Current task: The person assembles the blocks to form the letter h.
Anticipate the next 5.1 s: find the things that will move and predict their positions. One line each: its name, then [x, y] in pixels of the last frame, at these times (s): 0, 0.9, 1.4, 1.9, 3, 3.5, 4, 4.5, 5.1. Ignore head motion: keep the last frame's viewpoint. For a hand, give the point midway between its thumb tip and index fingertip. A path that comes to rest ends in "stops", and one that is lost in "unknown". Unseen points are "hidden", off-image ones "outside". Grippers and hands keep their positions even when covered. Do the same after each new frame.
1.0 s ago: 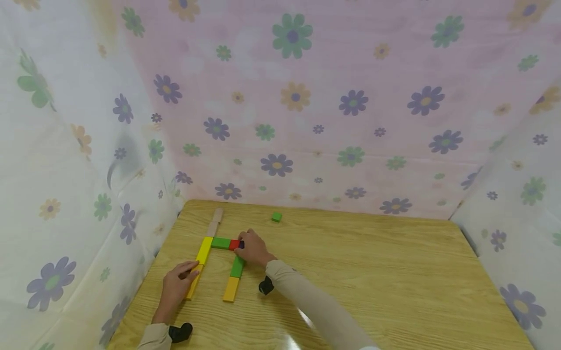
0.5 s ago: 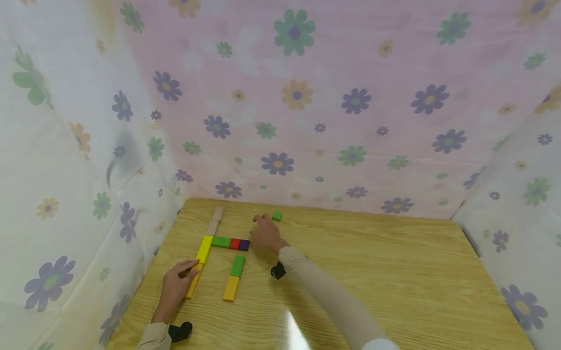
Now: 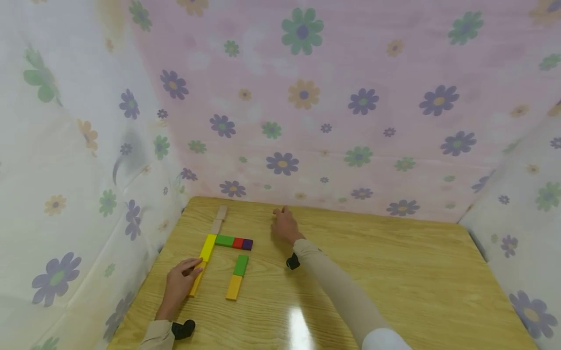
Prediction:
small green block: [281, 219] [280, 225] [268, 232] [253, 242] [245, 249] stops
right hand: [277, 219] [285, 227] [270, 234] [255, 245] [247, 253] [246, 255] [246, 256] [242, 264] [236, 283]

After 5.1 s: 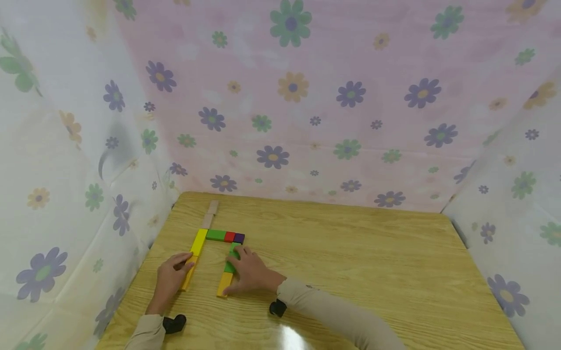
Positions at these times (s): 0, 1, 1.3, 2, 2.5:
right hand: [228, 277] [223, 284] [225, 287] [224, 263] [237, 256]

